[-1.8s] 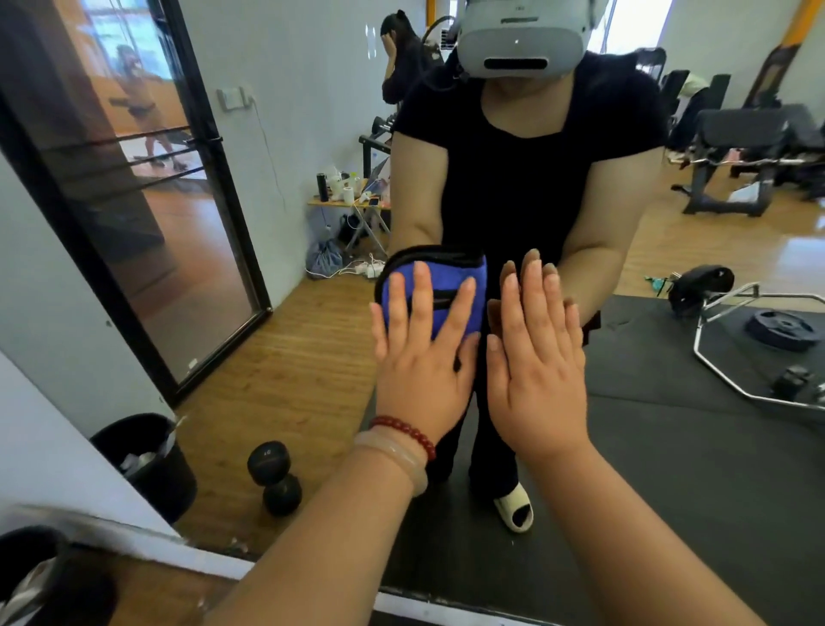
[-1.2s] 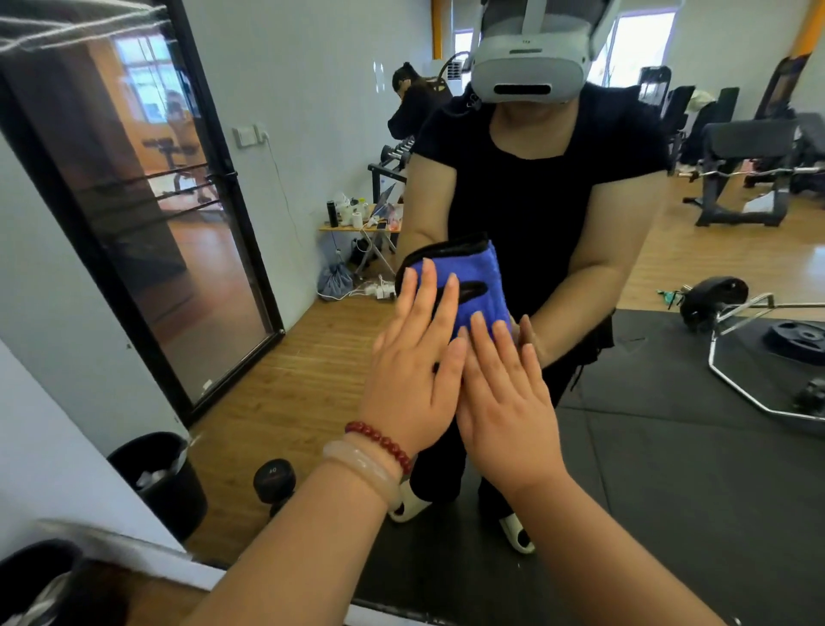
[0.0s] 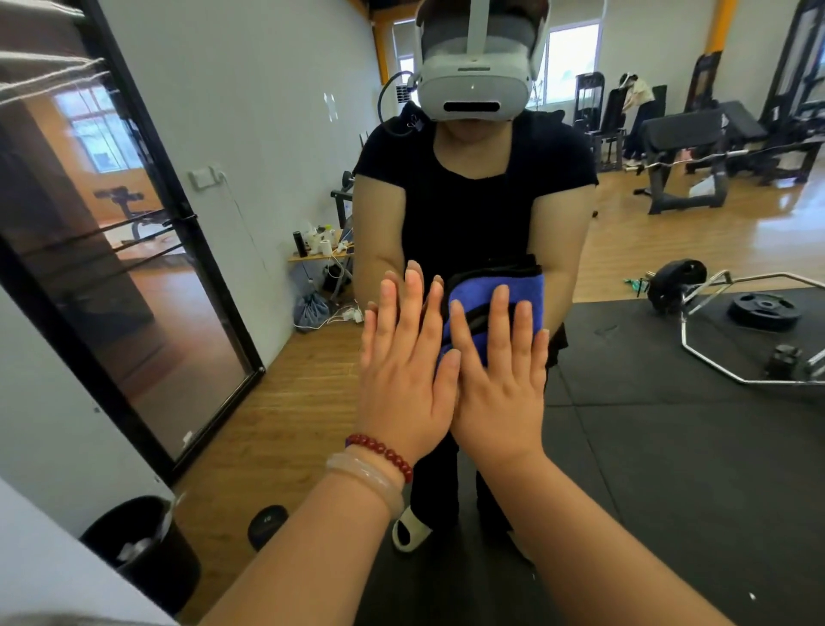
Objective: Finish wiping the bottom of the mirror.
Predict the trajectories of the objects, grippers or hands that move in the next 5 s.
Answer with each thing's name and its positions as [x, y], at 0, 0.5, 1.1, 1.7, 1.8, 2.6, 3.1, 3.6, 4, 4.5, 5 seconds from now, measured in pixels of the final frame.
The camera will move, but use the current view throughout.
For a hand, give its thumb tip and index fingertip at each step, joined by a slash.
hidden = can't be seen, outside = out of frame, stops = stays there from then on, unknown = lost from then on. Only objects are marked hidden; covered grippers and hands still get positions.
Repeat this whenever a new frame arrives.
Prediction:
blue towel with black trim: [494, 316] [535, 339] [701, 320] [802, 328] [790, 381] outside outside outside outside outside outside
left hand: [448, 340]/[430, 278] [458, 345]/[429, 281] [552, 332]/[524, 264] [648, 318]/[671, 252] [650, 310]/[671, 248] [651, 318]/[672, 254] [749, 276]/outside outside outside outside outside
right hand: [450, 349]/[466, 294] [483, 350]/[514, 301] [657, 304]/[739, 280] [755, 316]/outside [753, 359]/outside outside outside outside outside outside outside

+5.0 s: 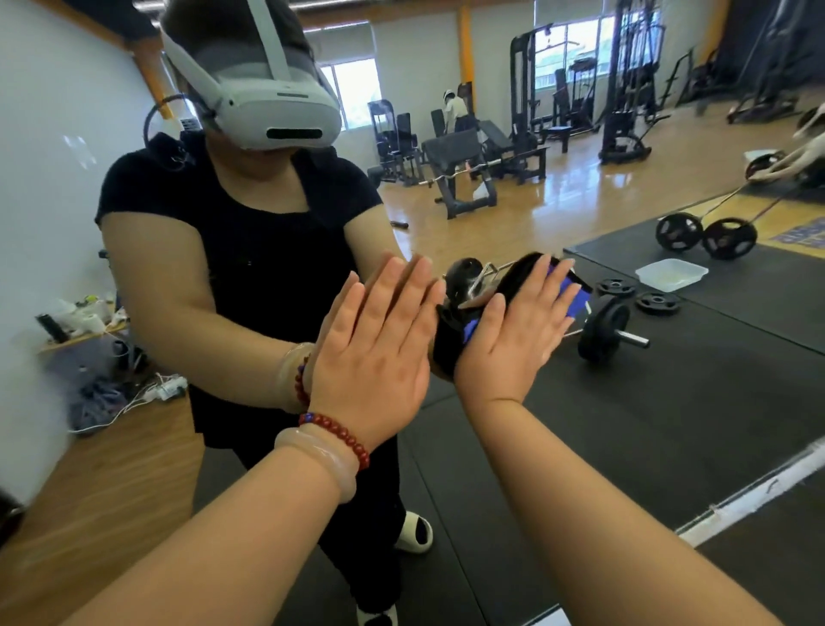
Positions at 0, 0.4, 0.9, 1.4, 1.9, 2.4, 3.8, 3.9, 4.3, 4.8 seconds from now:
blue towel with black trim: [522, 310] [558, 315] [628, 293] [703, 254] [751, 239] [798, 215] outside outside outside outside
left hand: [417, 332]/[432, 269] [462, 325]/[481, 257] [557, 298]/[580, 228] [597, 282]/[615, 223] [669, 276]/[711, 210] [716, 250]/[751, 189] outside outside outside outside
right hand: [500, 296]/[544, 259] [546, 296]/[592, 269] [607, 279]/[643, 246] [668, 249]/[695, 204] [728, 226]/[754, 191] [799, 194]/[821, 174] outside outside outside outside

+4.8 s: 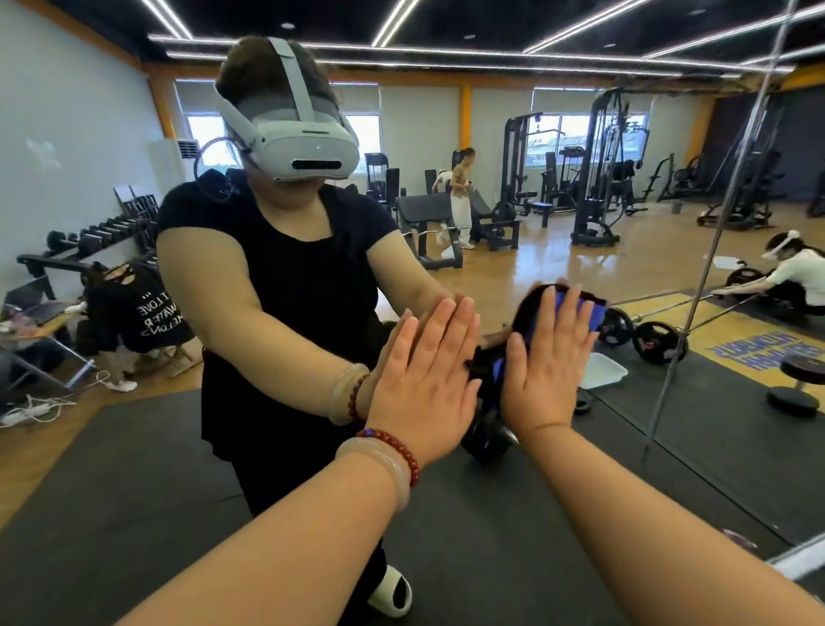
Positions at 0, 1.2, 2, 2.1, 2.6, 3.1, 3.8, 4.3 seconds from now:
blue towel with black trim: [548, 338] [666, 329] [653, 391] [659, 396] [643, 396] [625, 421] [612, 479] [613, 477]
left hand: [475, 372]/[472, 303] [601, 381]/[597, 316] [593, 407]/[578, 347] [602, 405]/[582, 346] [585, 426]/[585, 368] [584, 452]/[581, 397] [576, 490]/[587, 444] [572, 502]/[587, 461]
right hand: [517, 327]/[556, 285] [659, 310]/[691, 290] [633, 386]/[655, 350] [641, 391]/[657, 352] [625, 379]/[654, 355] [605, 407]/[643, 389] [589, 471]/[617, 441] [582, 474]/[607, 438]

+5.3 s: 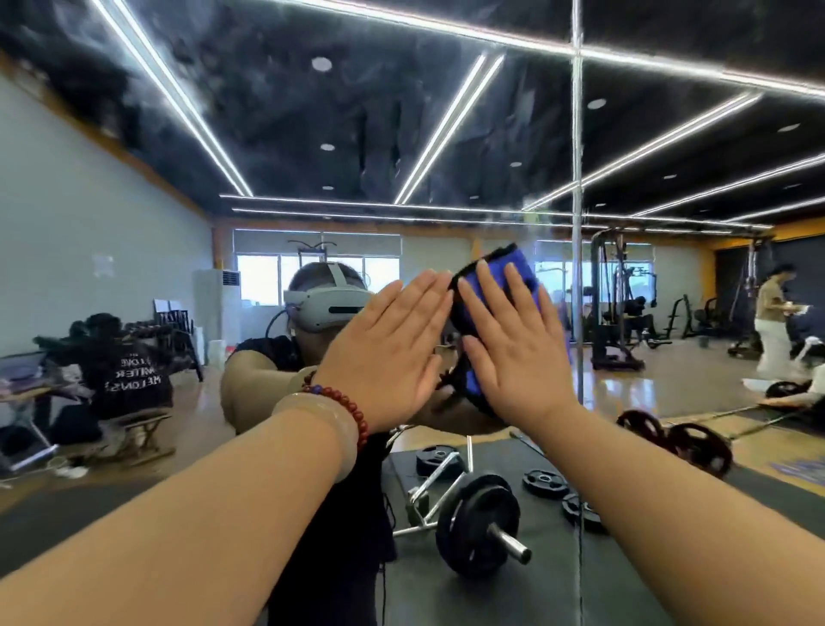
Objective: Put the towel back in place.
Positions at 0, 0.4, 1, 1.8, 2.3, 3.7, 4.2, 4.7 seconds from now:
blue towel with black trim: [498, 316] [477, 204] [424, 211] [440, 228] [522, 254] [542, 331] [535, 328] [496, 362]
left hand: [437, 348]/[442, 286] [428, 345]/[425, 272] [389, 336]/[373, 277] [391, 336]/[380, 272] [393, 333]/[385, 263] [422, 383]/[403, 309] [421, 384]/[405, 310] [396, 429]/[395, 357]
right hand: [470, 328]/[472, 275] [444, 205]/[442, 150] [377, 222]/[360, 170] [413, 246]/[398, 196] [488, 244]/[514, 195] [506, 321]/[541, 272] [502, 308]/[528, 262] [473, 358]/[474, 306]

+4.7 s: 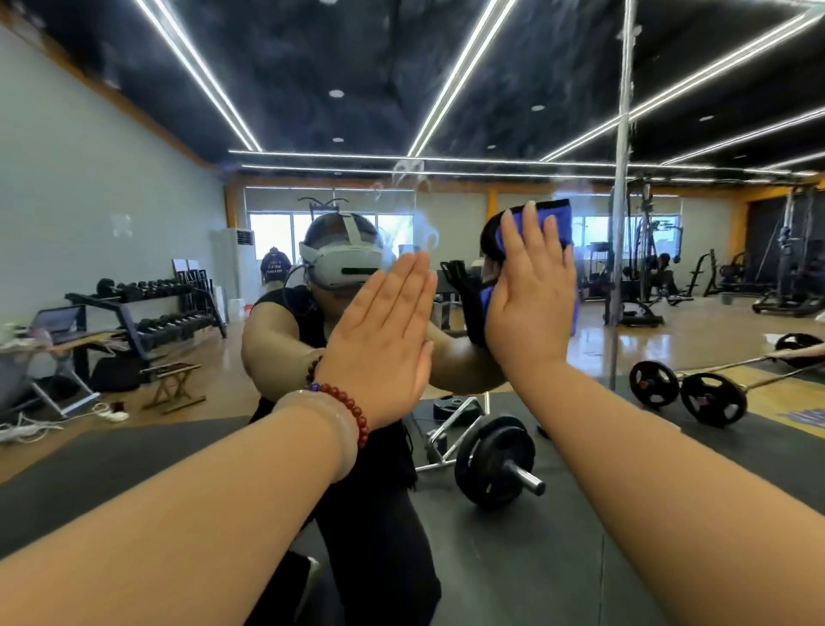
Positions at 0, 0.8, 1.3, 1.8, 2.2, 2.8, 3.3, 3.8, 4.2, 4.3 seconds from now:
blue towel with black trim: [530, 268] [463, 294] [439, 288] [417, 284] [412, 309] [349, 256] [334, 216] [278, 212] [246, 291] [237, 308]
left hand: [430, 330]/[429, 259] [384, 331]/[374, 259] [331, 310]/[312, 238] [328, 311]/[313, 241] [326, 315]/[311, 239] [238, 263]/[219, 186] [191, 251]/[184, 167] [169, 254]/[155, 175] [103, 244]/[93, 151] [66, 247]/[35, 152]
right hand: [506, 265]/[508, 211] [417, 301]/[405, 248] [392, 291]/[380, 237] [373, 303]/[345, 255] [374, 341]/[340, 298] [301, 269]/[267, 217] [292, 236]/[255, 187] [233, 235]/[189, 187] [206, 323]/[159, 286] [207, 342]/[153, 319]

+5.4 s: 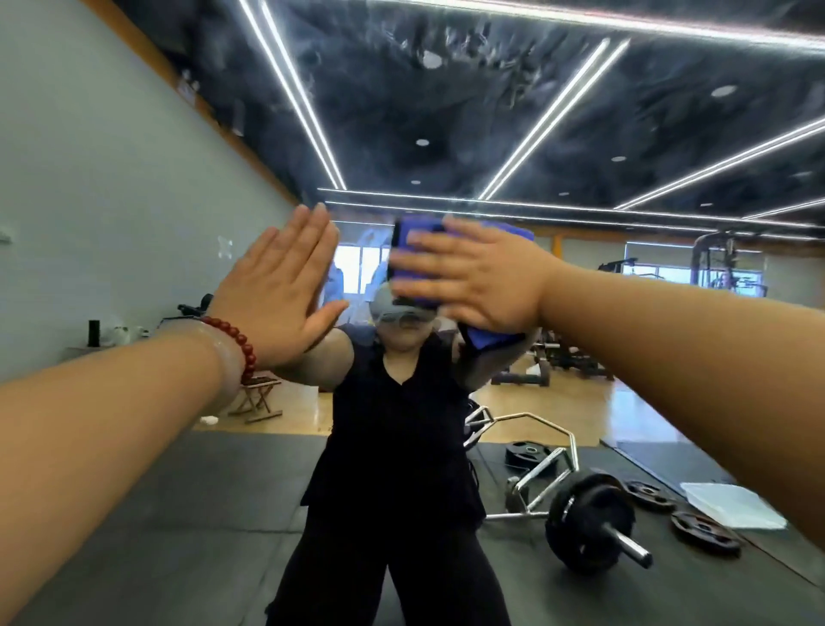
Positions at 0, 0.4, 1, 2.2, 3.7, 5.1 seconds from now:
blue towel with black trim: [462, 275] [409, 331] [450, 239] [299, 284] [212, 196] [178, 270]
left hand: [344, 293]/[332, 219] [335, 298]/[322, 229] [335, 298]/[321, 226] [183, 278]/[192, 197] [85, 275]/[64, 162] [72, 246]/[79, 171]
right hand: [435, 294]/[400, 262] [391, 357]/[348, 336] [403, 237]/[404, 181] [262, 296]/[235, 262] [160, 201]/[155, 147] [125, 295]/[105, 244]

